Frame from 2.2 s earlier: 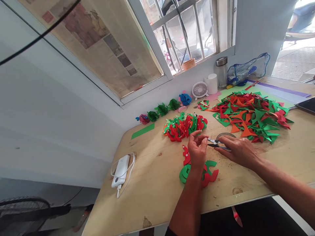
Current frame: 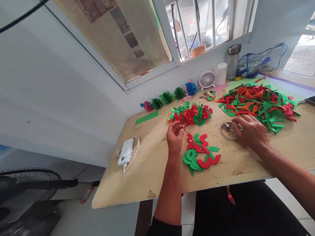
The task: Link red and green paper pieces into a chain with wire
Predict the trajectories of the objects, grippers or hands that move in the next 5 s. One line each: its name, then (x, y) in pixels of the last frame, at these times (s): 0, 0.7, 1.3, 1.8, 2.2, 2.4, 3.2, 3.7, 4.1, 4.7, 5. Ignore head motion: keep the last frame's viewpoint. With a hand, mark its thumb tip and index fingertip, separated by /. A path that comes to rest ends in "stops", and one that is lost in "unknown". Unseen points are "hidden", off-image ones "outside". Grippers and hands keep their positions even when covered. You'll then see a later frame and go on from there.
left hand: (184, 129)/(180, 123) (185, 138)/(187, 127) (185, 135)/(184, 127) (187, 135)/(185, 128) (187, 136)/(186, 128) (186, 135)/(185, 127) (186, 142)/(186, 125) stops
right hand: (233, 123)/(233, 124) (232, 123)/(232, 123) (199, 136)/(201, 139) (192, 135)/(193, 135) (189, 133)/(194, 136) (188, 135)/(194, 137) (194, 143)/(190, 135) (194, 143)/(189, 135) (197, 138)/(193, 132) (193, 139)/(190, 132) (193, 139)/(188, 131)

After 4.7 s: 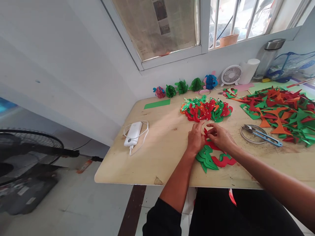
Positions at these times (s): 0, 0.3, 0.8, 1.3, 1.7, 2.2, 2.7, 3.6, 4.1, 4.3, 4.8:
wavy red paper piece: (206, 133) (206, 133) (213, 127) (213, 125) (214, 124) (208, 121) stops
left hand: (202, 137)/(206, 121) (202, 137)/(206, 121) (204, 129)/(201, 120) (209, 132)/(205, 123) (209, 131)/(207, 125) (204, 127)/(202, 121) stops
right hand: (208, 135)/(206, 127) (209, 135)/(205, 126) (215, 122)/(217, 113) (218, 119)/(220, 111) (220, 117)/(222, 110) (210, 129)/(208, 129) stops

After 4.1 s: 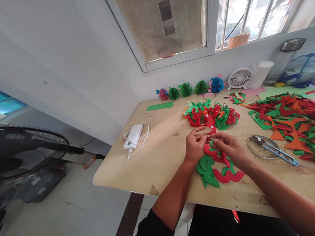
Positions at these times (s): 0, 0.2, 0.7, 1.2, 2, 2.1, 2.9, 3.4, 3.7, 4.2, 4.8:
wavy red paper piece: (213, 131) (212, 131) (212, 130) (212, 130) (210, 131) (210, 131) (214, 134) (214, 134) (211, 133) (204, 132) (212, 135)
left hand: (209, 136)/(206, 128) (208, 136)/(205, 128) (208, 135)/(204, 128) (209, 134)/(204, 128) (205, 135)/(202, 128) (205, 134)/(201, 127) (210, 136)/(205, 127) (209, 135)/(204, 127) (211, 136)/(200, 123) (207, 135)/(198, 124) (214, 137)/(203, 125)
right hand: (212, 138)/(209, 139) (211, 139)/(209, 139) (211, 139)/(209, 138) (211, 139)/(209, 138) (210, 143)/(205, 139) (210, 142)/(206, 138) (215, 135)/(215, 139) (216, 136)/(215, 140) (213, 140)/(215, 145) (210, 142)/(210, 146) (218, 135)/(216, 140)

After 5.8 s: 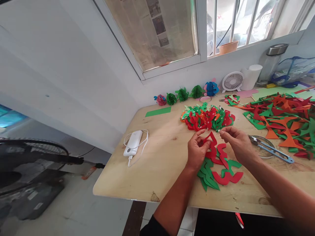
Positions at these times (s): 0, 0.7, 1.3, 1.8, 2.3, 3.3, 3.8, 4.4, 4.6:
left hand: (213, 142)/(206, 130) (212, 141)/(212, 137) (212, 142)/(215, 139) (208, 139)/(209, 139) (208, 138)/(208, 138) (209, 139)/(210, 140) (208, 140)/(209, 141) (210, 140)/(210, 142) (212, 141)/(211, 143)
right hand: (218, 132)/(220, 134) (212, 139)/(215, 132) (212, 139)/(214, 133) (212, 138)/(213, 135) (211, 140)/(210, 140) (211, 140)/(210, 141) stops

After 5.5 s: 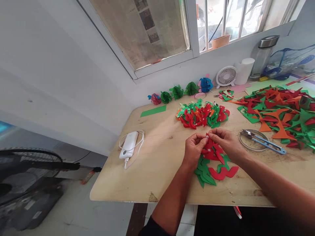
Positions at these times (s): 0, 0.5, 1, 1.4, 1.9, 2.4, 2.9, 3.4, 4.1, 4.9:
wavy red paper piece: (209, 142) (211, 144) (212, 145) (214, 141) (211, 138) (211, 137) (212, 137) (212, 136) (205, 135) (213, 139)
left hand: (209, 138)/(207, 140) (212, 140)/(210, 142) (213, 141)/(211, 144) (213, 142)/(212, 146) (211, 140)/(210, 144) (211, 140)/(210, 143) (211, 141)/(210, 144) (211, 141)/(211, 143) (204, 137)/(202, 134) (212, 141)/(215, 139)
right hand: (208, 133)/(209, 137) (208, 134)/(210, 137) (209, 133)/(211, 137) (213, 129)/(213, 135) (234, 117)/(231, 118) (253, 128)/(250, 129) (252, 132)/(251, 134) (252, 131)/(253, 133) (230, 130)/(231, 133) (216, 138)/(218, 141)

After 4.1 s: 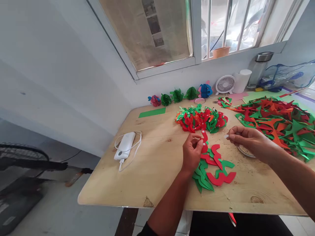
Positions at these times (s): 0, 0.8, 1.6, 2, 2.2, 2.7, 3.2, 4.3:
wavy red paper piece: (204, 140) (212, 144) (212, 144) (206, 142) (206, 142) (207, 142) (215, 144) (217, 147)
left hand: (203, 141)/(202, 139) (211, 145)/(214, 144) (210, 145)/(212, 148) (206, 142)/(207, 144) (204, 140)/(205, 141) (207, 142)/(207, 139) (214, 146)/(213, 146) (215, 147)/(214, 150)
right hand: (229, 136)/(230, 139) (215, 143)/(217, 147) (215, 144)/(217, 148) (217, 142)/(217, 145) (216, 141)/(217, 142) (216, 140)/(218, 143) (219, 139)/(217, 130) (219, 144)/(214, 130)

